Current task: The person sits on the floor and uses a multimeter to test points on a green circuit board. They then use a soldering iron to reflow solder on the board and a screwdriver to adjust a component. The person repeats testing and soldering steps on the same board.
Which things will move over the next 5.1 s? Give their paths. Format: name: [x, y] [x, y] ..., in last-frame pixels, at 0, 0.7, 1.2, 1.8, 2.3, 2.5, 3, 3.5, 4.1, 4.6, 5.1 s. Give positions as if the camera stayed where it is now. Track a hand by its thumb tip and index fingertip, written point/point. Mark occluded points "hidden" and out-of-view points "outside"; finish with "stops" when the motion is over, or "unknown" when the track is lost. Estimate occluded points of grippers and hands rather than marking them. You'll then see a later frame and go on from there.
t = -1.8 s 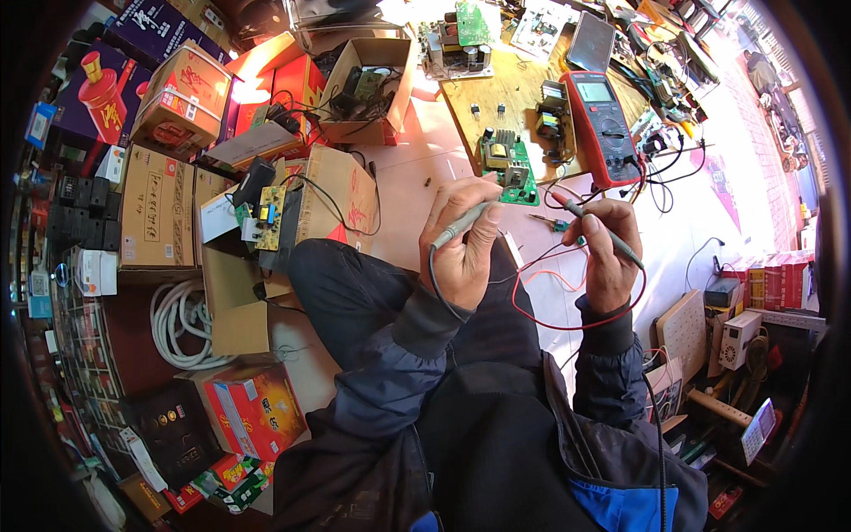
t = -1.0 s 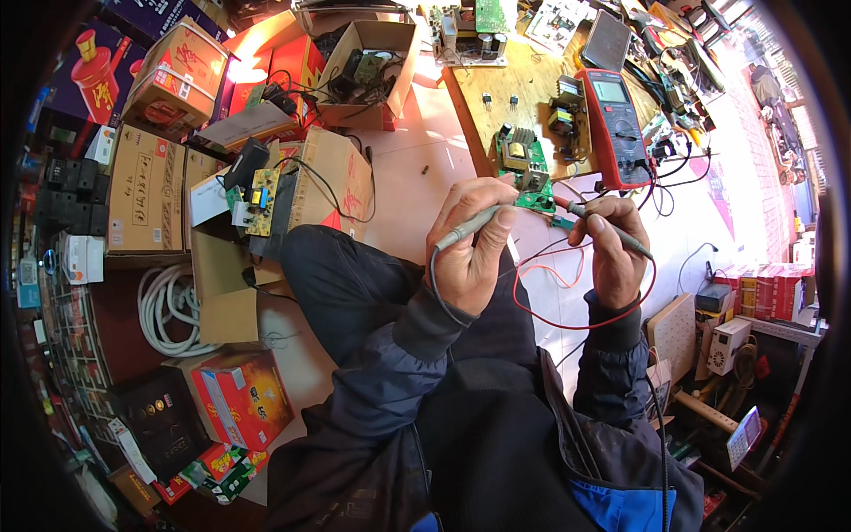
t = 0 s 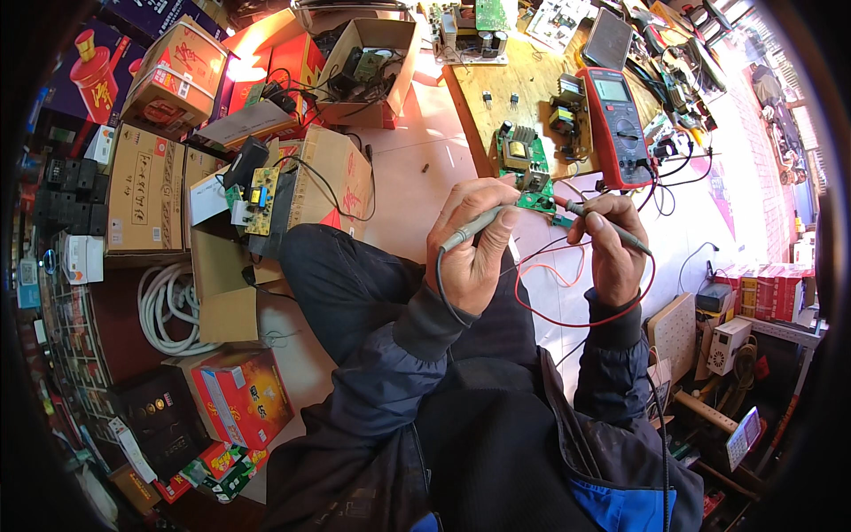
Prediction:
grey multimeter probe with black lead: [473, 225] [477, 227] [478, 228] [476, 226] [475, 225] [462, 219] [423, 183] [429, 190] [483, 256] [476, 269] [524, 274]
grey multimeter probe with red tip and red lead: [608, 225] [607, 227] [608, 227] [609, 227] [619, 223] [613, 228] [594, 198] [563, 208] [566, 267] [491, 297] [533, 276]
left hand: [509, 211]/[513, 197] [510, 210]/[512, 197] [511, 209]/[512, 198] [510, 209]/[511, 196] [516, 211]/[513, 195] [506, 205]/[511, 192] [438, 168]/[465, 157] [455, 181]/[456, 147] [484, 286]/[491, 222] [484, 271]/[475, 224] [518, 295]/[526, 270]
right hand: [595, 217]/[593, 211] [593, 217]/[591, 212] [594, 216]/[589, 213] [597, 217]/[593, 211] [616, 214]/[609, 204] [590, 221]/[597, 192] [557, 196]/[579, 168] [540, 195]/[550, 177] [550, 262]/[554, 230] [505, 300]/[512, 252] [527, 303]/[525, 288]

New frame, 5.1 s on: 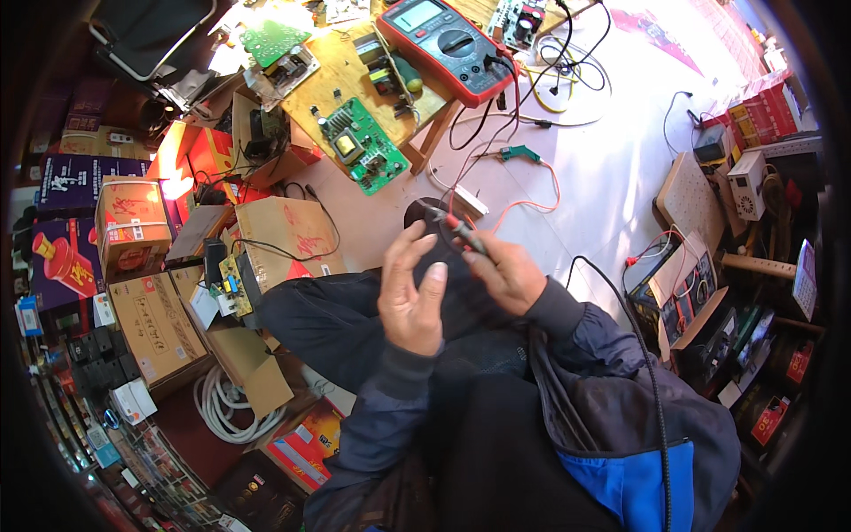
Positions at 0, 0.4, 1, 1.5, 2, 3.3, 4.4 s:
grey multimeter probe with black lead: [455, 237] [517, 180] [447, 208] hidden hidden hidden hidden
grey multimeter probe with red tip and red lead: [465, 234] [523, 178] [452, 210] hidden hidden hidden hidden
white power strip: [468, 202] [468, 202] [468, 202] [468, 202] [467, 218] [486, 210] [477, 212]
left hand: [438, 268]/[433, 239] [271, 308]/[270, 301] [264, 325]/[252, 328] [263, 321]/[252, 326] [261, 328]/[249, 331] [474, 196]/[474, 204] [470, 198]/[472, 199]
right hand: [472, 263]/[464, 249] [521, 196]/[523, 198] [451, 219]/[451, 221] [357, 169]/[356, 160] [479, 245]/[474, 235] [495, 211]/[491, 211] [493, 204]/[494, 205]

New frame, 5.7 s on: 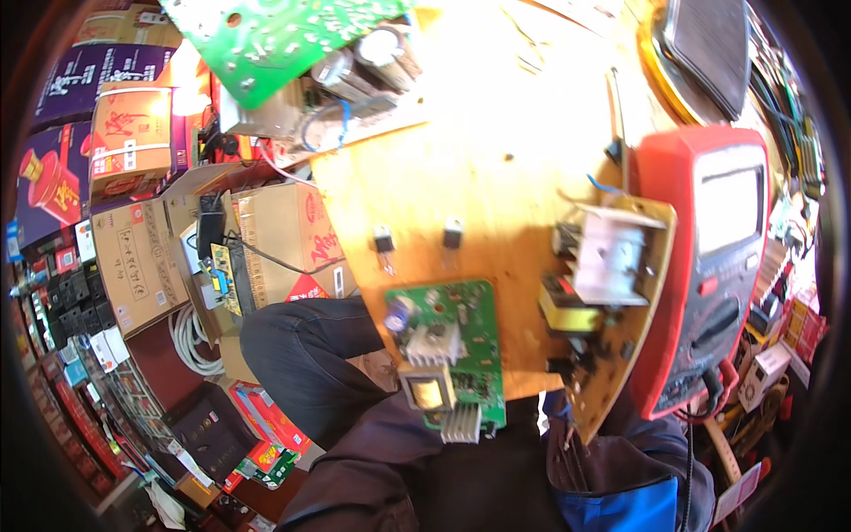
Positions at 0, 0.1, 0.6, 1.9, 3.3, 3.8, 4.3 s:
green circuit board with transformer and heatsinks: [448, 359] [448, 359] [448, 359] [442, 347] [342, 384] [348, 382] [356, 383]
green soldering gun: hidden hidden hidden [612, 457] [420, 342] [422, 372] [436, 381]
left hand: [486, 325]/[490, 318] [482, 330]/[486, 322] [508, 288]/[508, 279] [430, 360]/[428, 309] [324, 387]/[330, 374] stops
right hand: [580, 280]/[589, 274] [582, 283]/[592, 275] [597, 316]/[612, 304] [595, 460]/[612, 452] [461, 369]/[458, 367] [466, 393]/[467, 396] [758, 417]/[778, 405]

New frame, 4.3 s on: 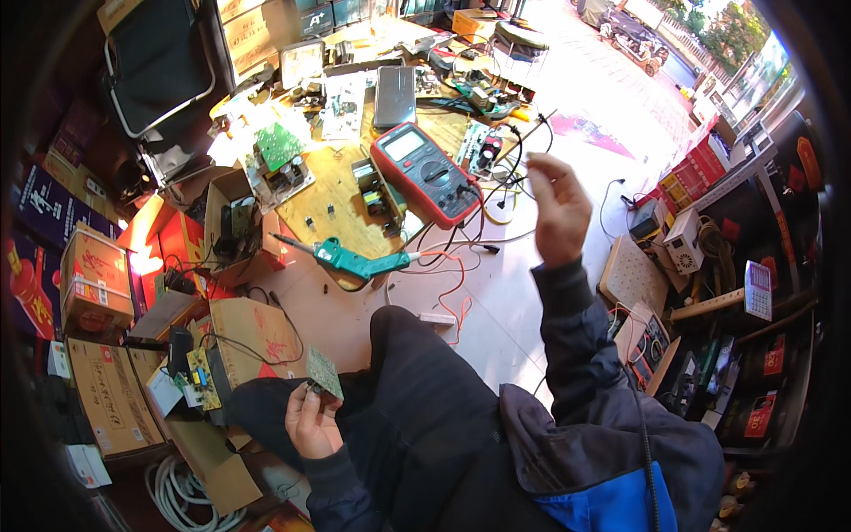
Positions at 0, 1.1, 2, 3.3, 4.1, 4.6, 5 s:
green circuit board with transformer and heatsinks: [323, 375] [333, 357] [339, 359] [339, 373] [273, 435] [284, 388] [294, 369]
green and yellow screwdriver: [395, 201] [395, 201] [395, 201] [421, 110] [392, 357] [343, 413] [352, 396]
left hand: [307, 392]/[308, 381] [323, 369]/[323, 357] [325, 376]/[325, 364] [322, 393]/[322, 382] [275, 447]/[272, 445] [284, 403]/[281, 395] [293, 387]/[292, 378]
right hand: [531, 175]/[532, 159] [468, 122]/[465, 117] [493, 140]/[486, 127] [444, 120]/[442, 101] [421, 350]/[409, 348] [368, 418]/[362, 401] [377, 403]/[374, 385]

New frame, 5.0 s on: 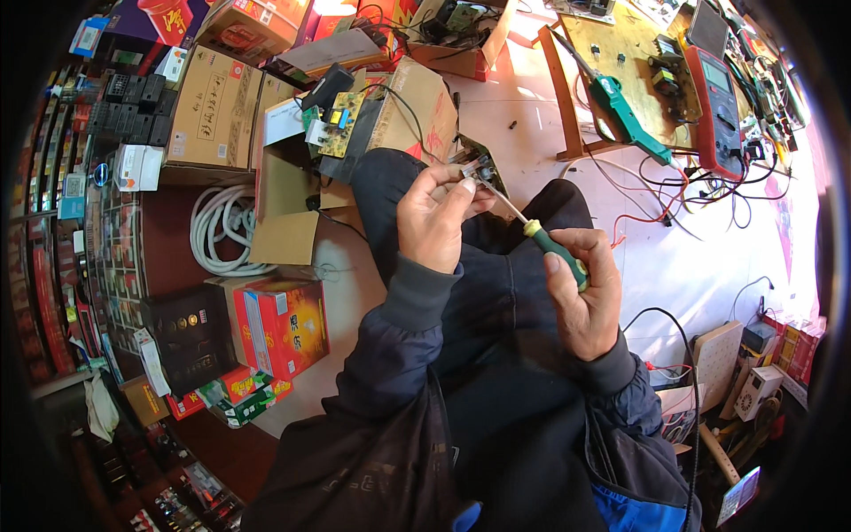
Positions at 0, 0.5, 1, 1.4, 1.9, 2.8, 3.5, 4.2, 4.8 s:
green circuit board with transformer and heatsinks: [476, 164] [469, 152] [463, 142] [462, 146] [510, 122] [477, 159] [482, 143] [465, 139] [466, 154]
green and yellow screwdriver: [537, 233] [541, 235] [540, 230] [533, 233] [573, 235] [565, 267] [562, 251] [543, 245] [540, 252]
left hand: [466, 179]/[469, 171] [476, 182]/[469, 173] [475, 180]/[467, 171] [475, 184]/[469, 176] [496, 151]/[501, 153] [465, 204]/[499, 148] [486, 172]/[512, 139] [464, 122]/[488, 136] [476, 135]/[490, 158]
right hand: [550, 260]/[559, 240] [556, 260]/[560, 243] [575, 233]/[540, 233] [551, 243]/[527, 237] [583, 255]/[560, 236] [576, 284]/[551, 268] [583, 263]/[549, 253] [561, 258]/[528, 247] [539, 273]/[545, 239]

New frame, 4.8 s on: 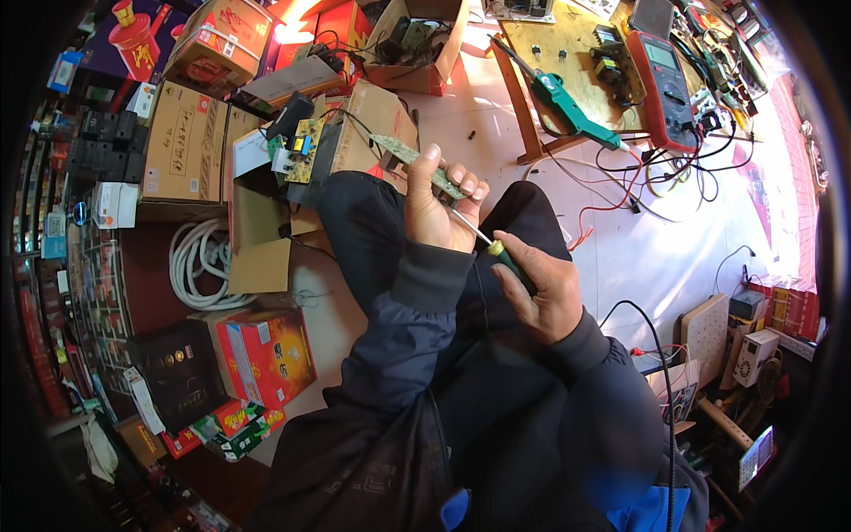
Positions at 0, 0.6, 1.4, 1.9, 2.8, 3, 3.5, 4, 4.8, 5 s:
green circuit board with transformer and heatsinks: [418, 166] [426, 170] [425, 175] [419, 174] [427, 177] stops
green and yellow screwdriver: [499, 250] [509, 225] [510, 224] [514, 220] [521, 217] [523, 220] [524, 218] stops
left hand: [426, 147]/[441, 167] [397, 142]/[439, 161] [407, 148]/[432, 158] [416, 149]/[427, 151] [425, 152]/[440, 160] [428, 152]/[441, 161] [427, 153]/[444, 163] stops
right hand: [502, 271]/[504, 237] [521, 251]/[538, 217] [531, 245]/[537, 212] [534, 235]/[539, 202] [556, 231]/[546, 197] [558, 230]/[549, 198] [558, 234]/[548, 197] [569, 230]/[572, 185] [561, 233]/[561, 189] [556, 236]/[557, 196]

